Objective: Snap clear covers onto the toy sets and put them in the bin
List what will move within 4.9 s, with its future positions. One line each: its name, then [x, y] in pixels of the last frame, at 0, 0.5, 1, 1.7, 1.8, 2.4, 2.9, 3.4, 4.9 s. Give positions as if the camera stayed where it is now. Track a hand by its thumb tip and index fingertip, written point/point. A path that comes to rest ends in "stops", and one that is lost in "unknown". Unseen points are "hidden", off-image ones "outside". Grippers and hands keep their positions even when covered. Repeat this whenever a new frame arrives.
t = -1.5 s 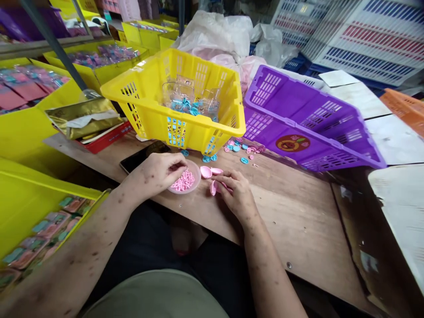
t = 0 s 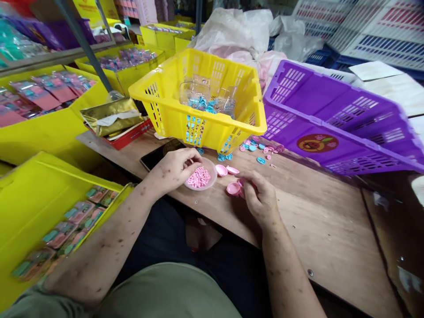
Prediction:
pink oval toy basin: [233, 188] [229, 186] [230, 185] [231, 184] [230, 185] [232, 186] [233, 188] [228, 196] [216, 193]
left hand: [199, 164]/[201, 166] [203, 171]/[206, 170] [203, 170]/[207, 168] [198, 167]/[201, 167] [198, 167]/[198, 168] [204, 172]/[212, 174] [222, 184]/[227, 190] [224, 192]/[227, 194] [207, 174]/[209, 165]
right hand: [245, 179]/[235, 176] [232, 184]/[240, 175] [225, 192]/[225, 191] [226, 192]/[225, 192] [226, 192]/[225, 192] [225, 196]/[226, 194] [226, 200]/[229, 200] [223, 207]/[223, 207] [233, 187]/[236, 191]

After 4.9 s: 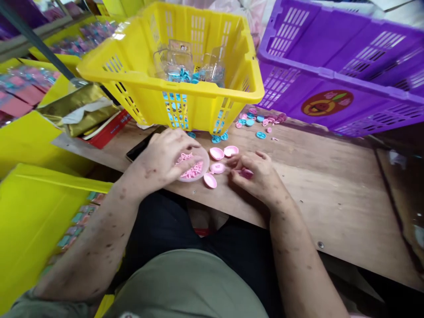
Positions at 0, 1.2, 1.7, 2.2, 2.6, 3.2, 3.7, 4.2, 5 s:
pink oval toy basin: hidden [230, 175] [231, 183] [233, 185] [233, 184] [235, 184] [226, 182] [229, 185] [229, 185]
pink oval toy basin: [246, 174] [246, 174] hidden hidden hidden hidden hidden hidden [228, 175]
pink oval toy basin: [218, 168] [218, 168] [218, 168] [218, 168] [218, 168] [218, 168] [218, 168] [219, 168] [219, 155]
left hand: [198, 161]/[200, 151] [190, 156]/[187, 159] [215, 172]/[217, 171] [222, 177]/[231, 178] [221, 177]/[228, 179] [225, 180]/[229, 182] [199, 155]/[201, 145] unknown
right hand: [231, 171]/[235, 174] [220, 180]/[226, 178] [225, 196]/[231, 189] [227, 197]/[233, 192] [228, 197]/[234, 192] [230, 194]/[237, 191] [221, 192]/[223, 185] [220, 177]/[216, 174] [223, 177]/[218, 172]

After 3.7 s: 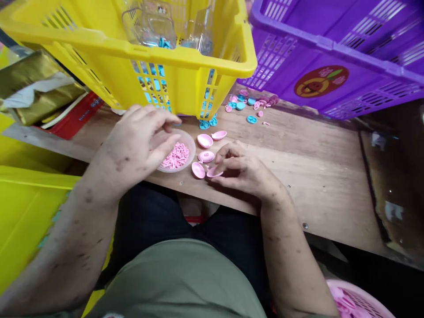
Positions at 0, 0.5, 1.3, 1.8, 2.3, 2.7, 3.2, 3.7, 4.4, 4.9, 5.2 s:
pink oval toy basin: [206, 156] [208, 156] [207, 142] [207, 142] [207, 142] [207, 142] [206, 142] [204, 142] [198, 141] [196, 141] [196, 144]
right hand: [210, 182]/[212, 174] [210, 166]/[205, 163] [213, 165]/[207, 160] [217, 172]/[217, 148] [216, 171]/[224, 172] [219, 173]/[228, 171] [211, 169]/[219, 169] [209, 150]/[200, 143] [201, 154]/[193, 151] [201, 155]/[194, 152] [201, 159]/[193, 156]

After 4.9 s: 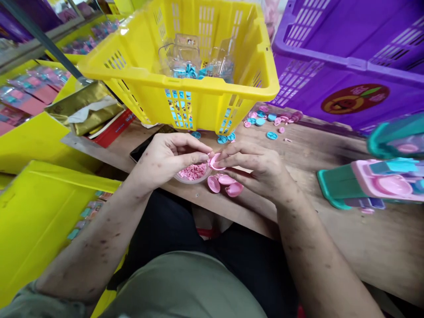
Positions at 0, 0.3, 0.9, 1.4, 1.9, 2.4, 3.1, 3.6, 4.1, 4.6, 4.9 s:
pink oval toy basin: [217, 162] [217, 165] [235, 155] [251, 151] [237, 149] [231, 157] [227, 159] [227, 166] [226, 167] [225, 170] [222, 171]
pink oval toy basin: hidden hidden [222, 162] [232, 154] [226, 149] [228, 160] [230, 171] stops
left hand: [217, 159]/[213, 152] [219, 162]/[215, 154] [227, 166]/[216, 156] [227, 160]/[231, 140] [211, 158]/[210, 126] [195, 157]/[192, 163] [196, 152]/[203, 149] [217, 157]/[211, 147] [215, 161]/[211, 150] [211, 159]/[203, 159] [218, 157]/[211, 161]
right hand: [219, 172]/[213, 169] [219, 176]/[212, 173] [226, 167]/[227, 163] [238, 162]/[245, 161] [227, 159]/[231, 157] [228, 160]/[228, 161] [226, 165]/[224, 165] [221, 177]/[223, 173] [220, 177]/[222, 174] [218, 181]/[220, 177] [218, 183]/[217, 179]

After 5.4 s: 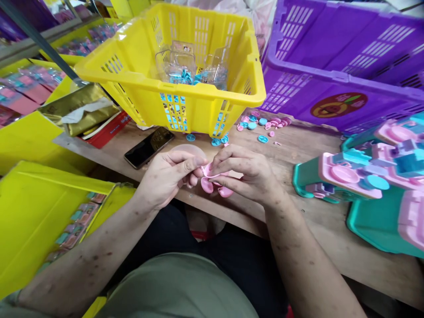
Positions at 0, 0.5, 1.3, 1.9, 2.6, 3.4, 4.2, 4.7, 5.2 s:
pink oval toy basin: [212, 171] [212, 164] [216, 156] stops
pink oval toy basin: hidden hidden [244, 181] [220, 169] [216, 174] [213, 182] [261, 164] [242, 192] [242, 192]
left hand: [211, 161]/[202, 168] [214, 156]/[206, 165] [184, 165]/[181, 168] [205, 162]/[210, 153] [210, 174]/[209, 169] [206, 176]/[206, 181] [183, 163]/[182, 158] [181, 164]/[179, 168] [179, 158]/[183, 161]
right hand: [210, 181]/[209, 180] [210, 172]/[208, 170] [243, 183]/[240, 178] [217, 184]/[219, 182] [212, 188]/[211, 181] [209, 190]/[207, 187] [252, 178]/[251, 175] [255, 164]/[253, 162] [217, 160]/[218, 156]

